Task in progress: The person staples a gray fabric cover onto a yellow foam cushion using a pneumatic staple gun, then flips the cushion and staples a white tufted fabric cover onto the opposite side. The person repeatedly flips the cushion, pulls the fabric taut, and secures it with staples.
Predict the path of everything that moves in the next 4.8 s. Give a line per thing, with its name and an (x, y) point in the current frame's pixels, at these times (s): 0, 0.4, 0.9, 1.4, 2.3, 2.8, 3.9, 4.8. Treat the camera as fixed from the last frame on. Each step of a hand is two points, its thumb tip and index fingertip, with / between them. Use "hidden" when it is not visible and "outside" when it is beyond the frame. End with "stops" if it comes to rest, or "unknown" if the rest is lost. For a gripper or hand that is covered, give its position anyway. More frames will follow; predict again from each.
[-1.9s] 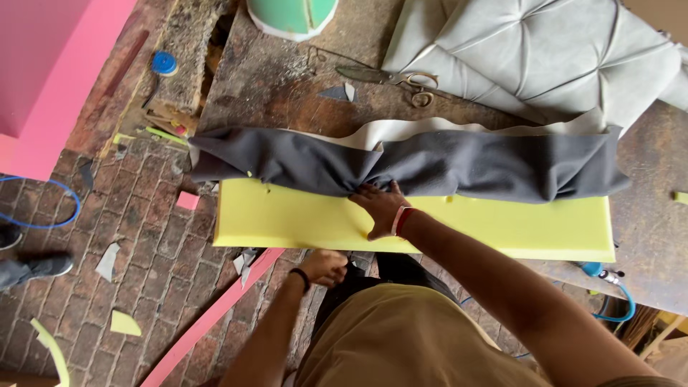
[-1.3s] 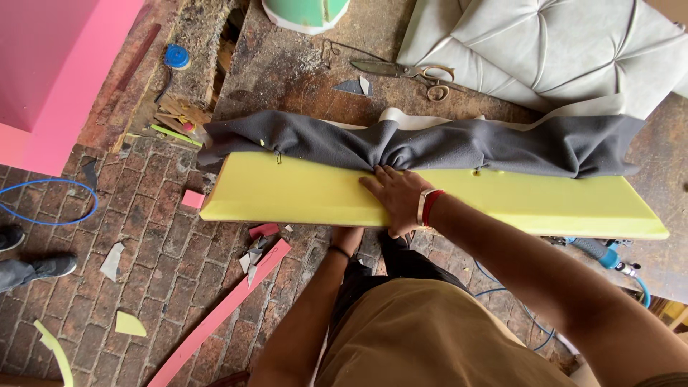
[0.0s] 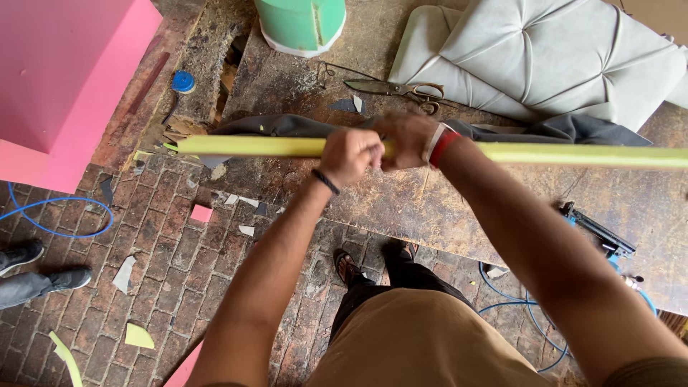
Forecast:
yellow foam-padded board with gray fabric: (430, 151) (420, 118) (427, 121) (429, 141) (434, 140) (431, 142) (407, 135) (407, 152)
blue pneumatic staple gun: (597, 236) (582, 245) (503, 227) (387, 154) (385, 162) (384, 161) (643, 231) (643, 231)
left hand: (379, 139)/(377, 158) (371, 56)/(364, 80) (375, 46)/(366, 69) (403, 60)/(392, 84) (410, 67)/(399, 91) (405, 70)/(394, 93) (343, 79)/(336, 102) (339, 132)/(329, 151)
right hand: (387, 172)/(368, 137) (530, 245)/(572, 224) (485, 242)/(500, 234) (378, 180)/(389, 172) (384, 192)/(396, 182) (382, 194)/(394, 184) (449, 205)/(458, 193) (424, 165)/(424, 170)

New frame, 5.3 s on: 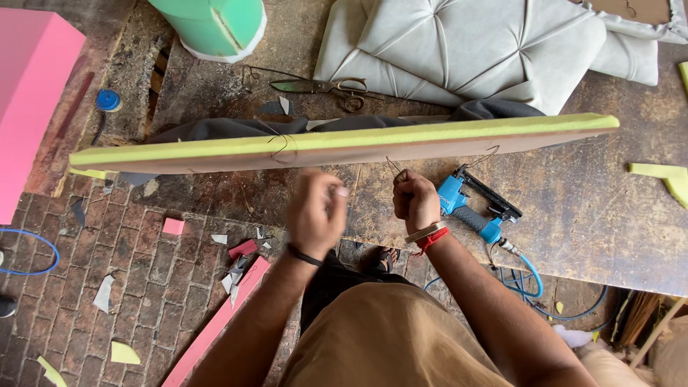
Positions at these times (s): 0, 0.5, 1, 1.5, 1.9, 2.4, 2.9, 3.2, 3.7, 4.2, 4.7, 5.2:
yellow foam-padded board with gray fabric: (346, 145) (347, 169) (345, 191) (340, 172) (339, 150) (339, 158) (345, 187) (345, 191) (349, 188) (362, 189) (360, 169) (347, 147)
left hand: (339, 177)/(333, 176) (375, 189)/(384, 197) (378, 247)/(380, 242) (409, 233)/(400, 226) (398, 161)/(407, 165) (394, 193)/(402, 198) (382, 243)/(371, 237) (385, 246)/(374, 242) (388, 242)/(379, 239) (402, 237)/(391, 232) (407, 216)/(397, 211) (409, 152)/(404, 162)
right hand: (405, 185)/(403, 190) (401, 215)/(402, 194) (395, 221)/(410, 187) (400, 193)/(415, 159) (404, 160)/(417, 130) (402, 172)/(412, 139) (401, 169)/(395, 156) (385, 164)/(388, 157) (388, 172)/(388, 158) (437, 223)/(386, 174) (432, 199)/(382, 160) (428, 147)/(422, 112)

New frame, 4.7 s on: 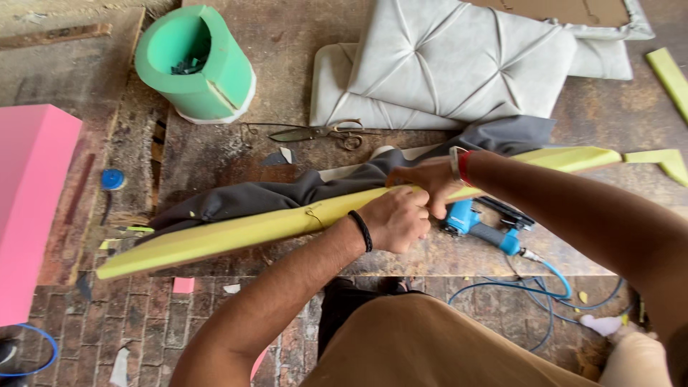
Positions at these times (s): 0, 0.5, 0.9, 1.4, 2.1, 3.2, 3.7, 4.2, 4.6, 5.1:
yellow foam-padded board with gray fabric: (365, 200) (348, 180) (344, 175) (353, 173) (354, 172) (344, 168) (345, 168) (348, 172) (349, 176) (353, 180)
blue pneumatic staple gun: (486, 224) (486, 224) (485, 222) (413, 210) (411, 204) (412, 216) (450, 226) stops
left hand: (419, 238)/(409, 234) (408, 175)/(405, 186) (405, 150)/(398, 160) (405, 137)/(393, 151) (406, 134)/(395, 147) (389, 133)/(380, 147) (391, 139)/(383, 153) (400, 141)/(394, 155) (405, 142)/(399, 156) (413, 140)/(407, 155)
right hand: (440, 217)/(384, 187) (426, 168)/(415, 137) (460, 238)/(481, 198) (410, 223)/(418, 193) (409, 220)/(420, 196) (419, 236)/(417, 206) (404, 199)/(406, 189) (393, 164)/(391, 171) (393, 169)/(391, 174) (398, 172)/(392, 176)

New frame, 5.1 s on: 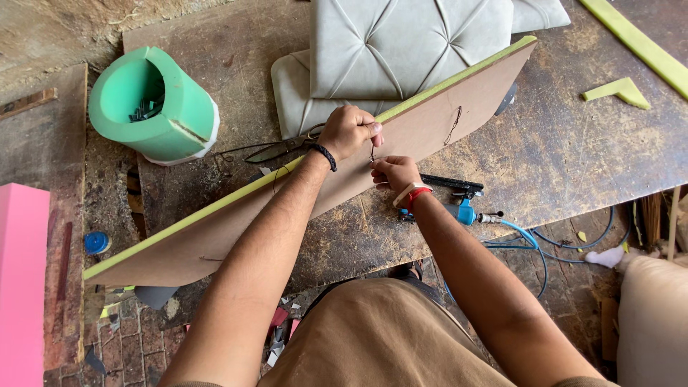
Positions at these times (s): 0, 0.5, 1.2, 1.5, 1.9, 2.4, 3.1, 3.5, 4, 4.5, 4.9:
yellow foam-padded board with gray fabric: (333, 177) (337, 180) (338, 177) (338, 177) (335, 174) (312, 176) (337, 168) (358, 166) (333, 199) (353, 214) (353, 210)
left hand: (380, 124)/(378, 141) (385, 127)/(380, 143) (375, 127)/(372, 144) (376, 126)/(373, 143) (371, 123)/(367, 139) (377, 159)/(366, 169) (229, 234)/(227, 242) (257, 243)/(256, 245) (238, 310)/(239, 315) (260, 320)/(262, 320) (258, 319)/(259, 316)
right hand: (375, 160)/(370, 166) (377, 162)/(377, 168) (369, 159)/(367, 167) (379, 186)/(379, 189) (509, 145)/(507, 137) (397, 136)/(398, 109) (274, 213)/(263, 186) (280, 217)/(275, 194) (296, 242)/(275, 221) (268, 247)/(254, 223) (256, 235)/(251, 231)

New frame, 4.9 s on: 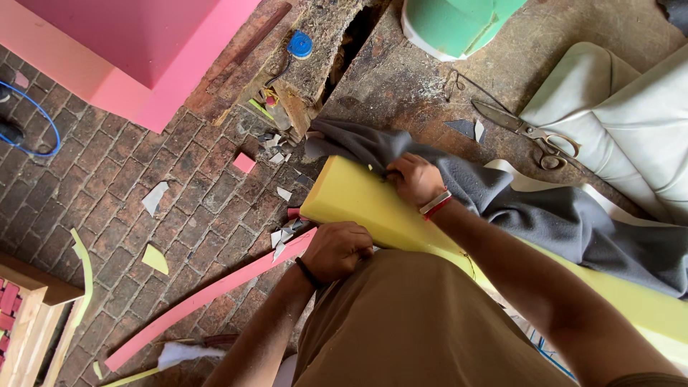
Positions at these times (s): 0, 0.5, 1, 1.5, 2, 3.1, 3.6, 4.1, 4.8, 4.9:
yellow foam-padded board with gray fabric: (516, 256) (521, 254) (522, 254) (540, 232) (556, 233) (551, 233) (568, 210) (552, 193) (556, 209) (554, 209)
blue pneumatic staple gun: (598, 312) (598, 312) (598, 312) (598, 312) (598, 312) (598, 312) (589, 309) (533, 263) (396, 187) (395, 191)
left hand: (360, 252)/(364, 251) (354, 246)/(357, 251) (363, 228)/(366, 232) (388, 152)/(379, 168) (360, 207)/(352, 222) (414, 179)/(398, 191) (409, 107)/(395, 129) (404, 84)/(389, 108) (445, 95)/(422, 117) (445, 96)/(422, 119)
right hand: (392, 176)/(392, 169) (392, 184)/(384, 178) (374, 251)/(364, 176) (398, 218)/(389, 166) (405, 206)/(392, 156) (394, 206)/(384, 153) (538, 280)/(566, 274) (506, 267)/(527, 271) (374, 200)/(409, 184) (374, 201)/(407, 187)

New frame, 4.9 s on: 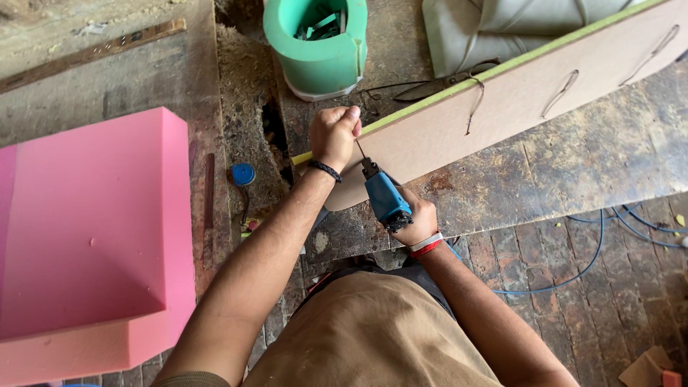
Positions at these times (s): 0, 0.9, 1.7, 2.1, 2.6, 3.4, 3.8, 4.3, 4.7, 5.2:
yellow foam-padded board with gray fabric: (505, 103) (508, 101) (515, 105) (488, 118) (464, 120) (429, 131) (446, 122) (509, 101) (460, 111) (451, 142)
blue pneumatic staple gun: (386, 198) (386, 197) (524, 219) (571, 208) (602, 185) (669, 122) hidden hidden hidden outside
large metal scissors: (449, 82) (449, 82) (449, 82) (449, 82) (449, 82) (449, 82) (449, 82) (411, 101) (481, 16) (488, 174)
left hand: (355, 104)/(356, 132) (353, 99)/(356, 126) (357, 143)/(355, 154) (447, 158)/(418, 121) (411, 116)/(410, 108) (373, 136)/(368, 130) (394, 128)/(386, 120) (442, 112)/(435, 110) (403, 75)/(392, 106) (364, 83)/(368, 93)
right hand: (380, 218)/(393, 186) (387, 216)/(395, 188) (507, 234)/(520, 231) (555, 224)/(566, 219) (589, 210)/(613, 177) (630, 134)/(636, 111) (449, 64)/(433, 61) (441, 107)/(437, 97) (507, 33)/(524, 22) (511, 189)/(522, 205)

